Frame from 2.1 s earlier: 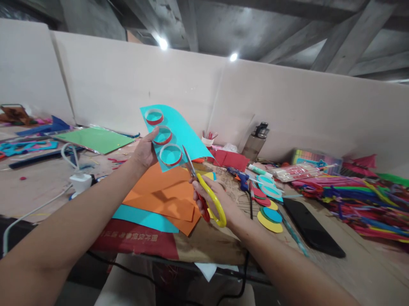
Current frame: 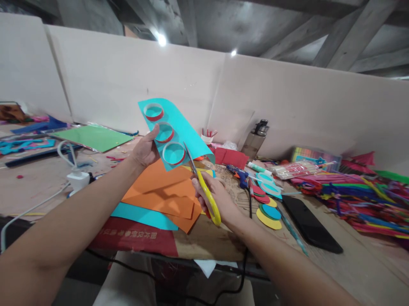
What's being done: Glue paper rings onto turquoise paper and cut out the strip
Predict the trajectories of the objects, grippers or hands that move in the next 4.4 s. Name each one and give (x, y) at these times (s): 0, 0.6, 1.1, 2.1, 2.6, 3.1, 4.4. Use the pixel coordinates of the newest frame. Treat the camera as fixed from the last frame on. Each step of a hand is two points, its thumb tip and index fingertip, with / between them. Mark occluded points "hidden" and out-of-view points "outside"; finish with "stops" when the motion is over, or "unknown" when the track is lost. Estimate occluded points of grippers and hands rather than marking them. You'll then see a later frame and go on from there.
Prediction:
large turquoise paper sheet: (182, 131) (185, 131) (181, 133) (185, 134) (187, 133) (188, 137) (190, 136)
turquoise strip with three paper rings: (164, 133) (164, 133) (162, 136) (166, 140) (167, 140) (166, 141) (171, 145)
left hand: (159, 123)/(167, 122) (158, 121)/(167, 123) (157, 122)/(164, 124) (163, 126)/(169, 129) (166, 127)/(172, 130) (166, 125)/(169, 127) (171, 131)/(175, 130)
right hand: (187, 180)/(191, 183) (188, 181)/(189, 185) (185, 185)/(193, 189) (188, 184)/(193, 188) (188, 184)/(196, 189) stops

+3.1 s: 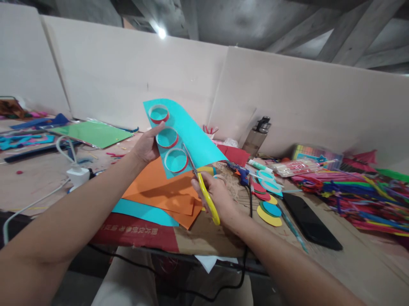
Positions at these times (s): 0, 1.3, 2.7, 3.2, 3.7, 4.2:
large turquoise paper sheet: (189, 133) (191, 132) (193, 133) (196, 133) (198, 136) (203, 137)
turquoise strip with three paper rings: (167, 138) (171, 141) (175, 146) (174, 143) (175, 145) (181, 148)
left hand: (166, 121)/(170, 123) (172, 127)/(176, 126) (178, 134)/(181, 133) (176, 132)/(176, 132) (178, 133)/(177, 135) (183, 136)/(182, 137)
right hand: (189, 182)/(196, 187) (188, 179)/(196, 188) (193, 183)/(203, 189) (193, 180)/(199, 186) (198, 190)/(200, 185) (198, 185)/(202, 187)

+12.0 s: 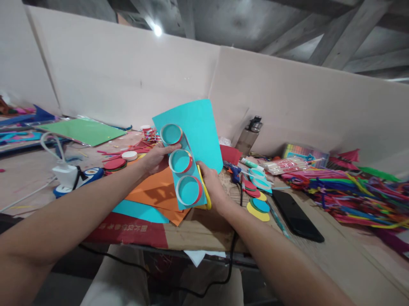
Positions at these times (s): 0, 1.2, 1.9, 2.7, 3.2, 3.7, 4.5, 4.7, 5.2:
yellow and red scissors: (200, 175) (198, 172) (199, 171) (200, 169) (200, 169) (200, 168) (201, 167) (199, 164) (198, 164)
large turquoise paper sheet: (197, 131) (200, 134) (202, 136) (201, 134) (200, 134) (200, 134) (223, 138) (232, 139) (240, 146)
turquoise strip with three paper rings: (181, 162) (183, 170) (183, 171) (177, 171) (176, 172) (171, 173) (164, 173) (161, 171) (156, 170)
left hand: (183, 145)/(179, 145) (184, 141)/(179, 142) (184, 143)/(181, 143) (182, 143)/(180, 138) (183, 144)/(181, 139) (181, 146)/(179, 140) (178, 145)/(174, 142) (175, 143)/(172, 141) (172, 144)/(171, 141)
right hand: (192, 173)/(189, 172) (190, 174)/(189, 173) (194, 173)/(197, 176) (191, 169)/(199, 176) (191, 168)/(199, 175) (193, 170)/(200, 176) (192, 171)/(201, 176) (190, 167)/(200, 174) (189, 167)/(199, 173)

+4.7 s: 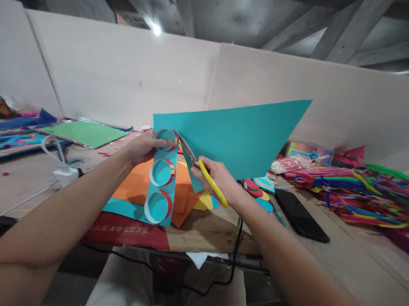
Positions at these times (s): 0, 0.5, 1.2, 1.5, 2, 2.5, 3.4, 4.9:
yellow and red scissors: (200, 165) (199, 165) (199, 162) (200, 159) (199, 158) (201, 159) (215, 147) (203, 153)
large turquoise paper sheet: (233, 139) (241, 145) (221, 141) (211, 140) (207, 138) (208, 138) (219, 130) (230, 145)
turquoise strip with three paper rings: (162, 173) (157, 172) (154, 176) (153, 177) (156, 177) (156, 177) (161, 165) (144, 166)
left hand: (175, 144)/(172, 142) (172, 145)/(171, 142) (172, 149)/(171, 145) (172, 150)/(174, 144) (174, 152)/(174, 147) (174, 152)/(173, 148) (184, 134)/(182, 134) (176, 142)/(169, 142)
right hand: (190, 168)/(201, 175) (189, 168)/(199, 174) (191, 166)/(201, 172) (192, 165)/(201, 171) (190, 164)/(198, 169) (193, 163)/(200, 169) (206, 153)/(216, 159) (196, 155)/(198, 160)

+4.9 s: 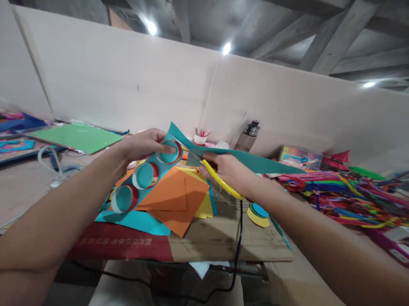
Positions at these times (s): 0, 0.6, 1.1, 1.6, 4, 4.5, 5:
yellow and red scissors: (204, 164) (193, 163) (193, 212) (194, 219) hidden hidden (220, 199)
large turquoise paper sheet: (231, 157) (223, 158) (207, 182) (206, 186) hidden (182, 151) (191, 164)
turquoise strip with three paper rings: (145, 176) (138, 176) (149, 167) (156, 161) stops
left hand: (178, 153)/(171, 154) (165, 152)/(156, 151) unknown
right hand: (198, 167)/(199, 170) (189, 168)/(192, 174) (189, 199)/(180, 185) (188, 206)/(181, 192) unknown

